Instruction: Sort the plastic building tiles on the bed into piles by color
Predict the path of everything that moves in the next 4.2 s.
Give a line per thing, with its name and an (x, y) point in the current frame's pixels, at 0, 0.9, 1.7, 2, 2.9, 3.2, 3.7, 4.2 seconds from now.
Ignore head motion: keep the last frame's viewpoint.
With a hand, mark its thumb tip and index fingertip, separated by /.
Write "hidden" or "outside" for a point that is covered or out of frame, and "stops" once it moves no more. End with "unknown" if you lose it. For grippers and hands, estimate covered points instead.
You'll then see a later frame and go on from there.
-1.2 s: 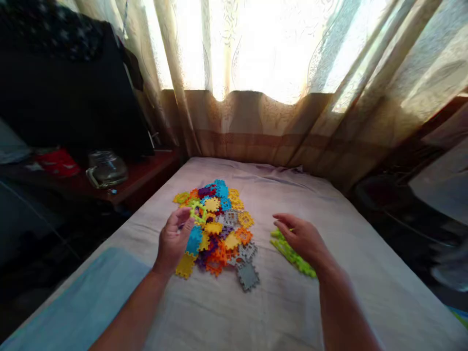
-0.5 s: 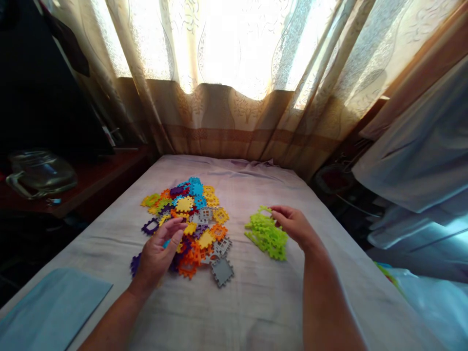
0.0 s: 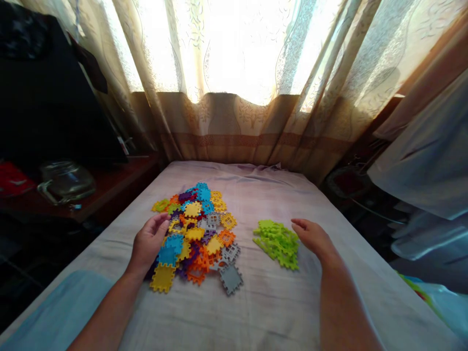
green tile: (173, 209) (171, 209) (199, 233) (217, 236) hidden hidden hidden hidden
solid green tile: hidden hidden hidden (171, 233) (173, 230) (171, 230) (175, 219) (245, 222)
left hand: (167, 221)/(166, 215) (179, 210)/(172, 210) (201, 228)/(197, 227) (221, 241)/(218, 240) (174, 238)/(172, 229) (173, 239)/(173, 227) (180, 231)/(178, 209) (193, 226)/(195, 211)
right hand: (292, 225)/(287, 223) (283, 221)/(279, 220) (253, 223)/(248, 220) (222, 242)/(218, 244) (288, 219)/(287, 223) (284, 218)/(283, 221) (257, 216)/(254, 219) (252, 221)/(248, 212)

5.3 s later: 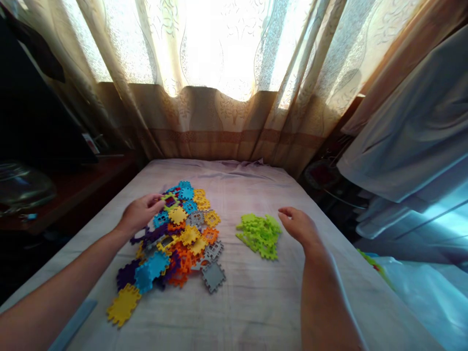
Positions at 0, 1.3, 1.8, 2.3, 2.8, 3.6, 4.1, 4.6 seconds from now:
green tile: hidden hidden hidden hidden (150, 242) (149, 237) (185, 238) (251, 218)
left hand: (164, 202)/(163, 200) (160, 233)/(161, 220) (165, 257)/(161, 239) (161, 272)/(168, 257) (140, 246)/(149, 241) (146, 241)/(148, 239) (177, 243)/(180, 231) (172, 256)/(172, 237)
right hand: (280, 214)/(277, 213) (257, 220)/(255, 218) (251, 221)/(248, 219) (251, 220)/(249, 218) (250, 220)/(248, 219) (249, 220)/(247, 218) (208, 236)/(205, 226) (257, 214)/(253, 218)

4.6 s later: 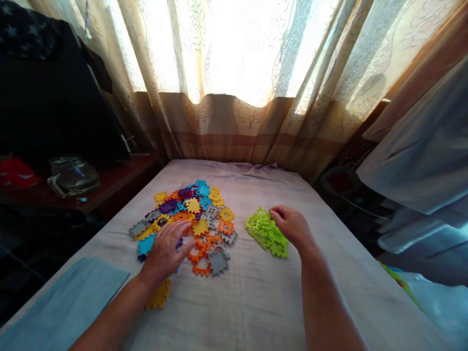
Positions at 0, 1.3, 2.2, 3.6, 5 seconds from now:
pile of green tiles: (266, 233) (283, 196) (287, 198) stops
eyeglasses: hidden hidden hidden (253, 277) (123, 181)
left hand: (192, 241)/(191, 225) (167, 250)/(169, 236) (170, 245)/(172, 236) (224, 243)/(231, 247) (112, 194)/(112, 197)
right hand: (270, 212)/(266, 216) (268, 198)/(281, 191) (265, 211)/(266, 202) unknown

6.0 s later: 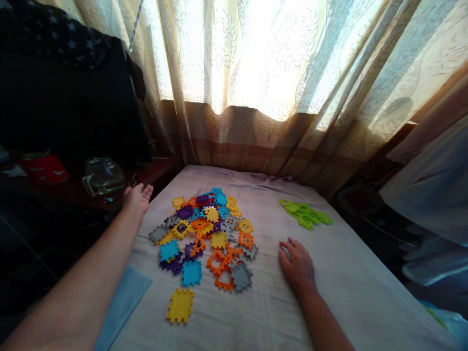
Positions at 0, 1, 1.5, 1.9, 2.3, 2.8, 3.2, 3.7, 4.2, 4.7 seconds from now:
solid grey tile: (241, 277) (231, 261) (235, 242) (236, 242) (237, 238) (269, 242) (274, 242) (274, 239) hidden hidden
grey cut-out tile: hidden hidden hidden hidden hidden hidden hidden (240, 246) (274, 236) (274, 238)
solid yellow tile: (180, 305) (190, 288) (204, 278) stops
pile of mixed-color tiles: (206, 234) (210, 230) (212, 224) stops
left hand: (145, 185)/(138, 178) (192, 285)/(194, 250) (202, 255)/(202, 237) (202, 259)/(207, 244) (202, 258)/(206, 247) (197, 245)/(196, 236) (188, 228)/(186, 223) stops
right hand: (283, 249)/(279, 244) (226, 270)/(231, 243) (244, 243)/(242, 236) (238, 246)/(236, 240) (242, 245)/(237, 240) (274, 240)/(275, 236) (281, 241)/(281, 237) (236, 255)/(234, 243) (275, 243)/(276, 236) (272, 243)/(270, 237)

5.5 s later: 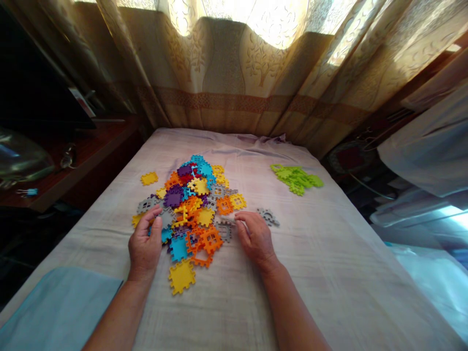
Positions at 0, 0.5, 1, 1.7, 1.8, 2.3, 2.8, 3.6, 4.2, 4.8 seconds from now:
grey patterned tile: (227, 224) (272, 218) (275, 220) hidden hidden hidden hidden hidden hidden hidden
grey window tile: (224, 234) (224, 234) (225, 232) (231, 230) (235, 230) (274, 215) hidden hidden hidden hidden
grey tile: hidden hidden hidden hidden hidden hidden hidden (209, 234) (204, 233) (256, 213)
orange window tile: (211, 239) (211, 239) (211, 239) (224, 233) (226, 233) (221, 239) (218, 241) (207, 281) stops
orange window tile: (224, 206) (224, 206) (224, 206) (224, 206) (224, 206) (224, 206) (224, 206) hidden hidden (220, 255)
pile of mixed-color tiles: (190, 208) (190, 208) (190, 208) (190, 208) (190, 208) (190, 208) (189, 203) (183, 200) stops
left hand: (158, 218)/(160, 211) (159, 218)/(161, 211) (159, 218)/(160, 211) (159, 218)/(161, 212) (159, 218)/(161, 212) (160, 219)/(162, 211) (208, 247)/(209, 229) (176, 225)/(180, 221) stops
right hand: (240, 221)/(234, 220) (286, 212)/(279, 213) (236, 230)/(233, 225) (238, 236)/(234, 238) (243, 231)/(240, 238) (285, 214)/(282, 216) (224, 230)/(222, 214) (211, 239)/(213, 245) (204, 239)/(205, 230) (262, 221)/(260, 216)

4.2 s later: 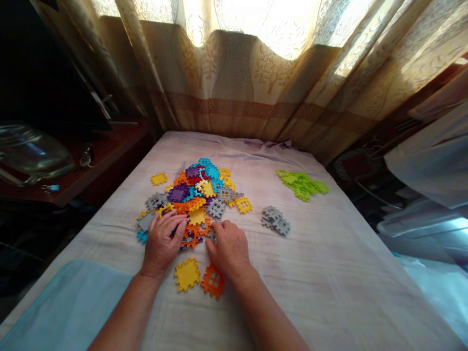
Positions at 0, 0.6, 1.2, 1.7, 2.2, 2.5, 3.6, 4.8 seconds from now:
grey tile: (211, 234) (262, 217) hidden hidden hidden hidden hidden hidden
grey perforated tile: (216, 208) (216, 208) (216, 208) (218, 208) (272, 214) (272, 215) hidden hidden
solid grey tile: hidden hidden hidden hidden hidden hidden (239, 205) (284, 222)
right hand: (211, 239)/(212, 231) (268, 225)/(266, 220) (235, 218)/(233, 212) (224, 218)/(221, 210) (277, 218)/(278, 212) (276, 218)/(276, 213) (248, 204)/(245, 206) (227, 219)/(228, 214)

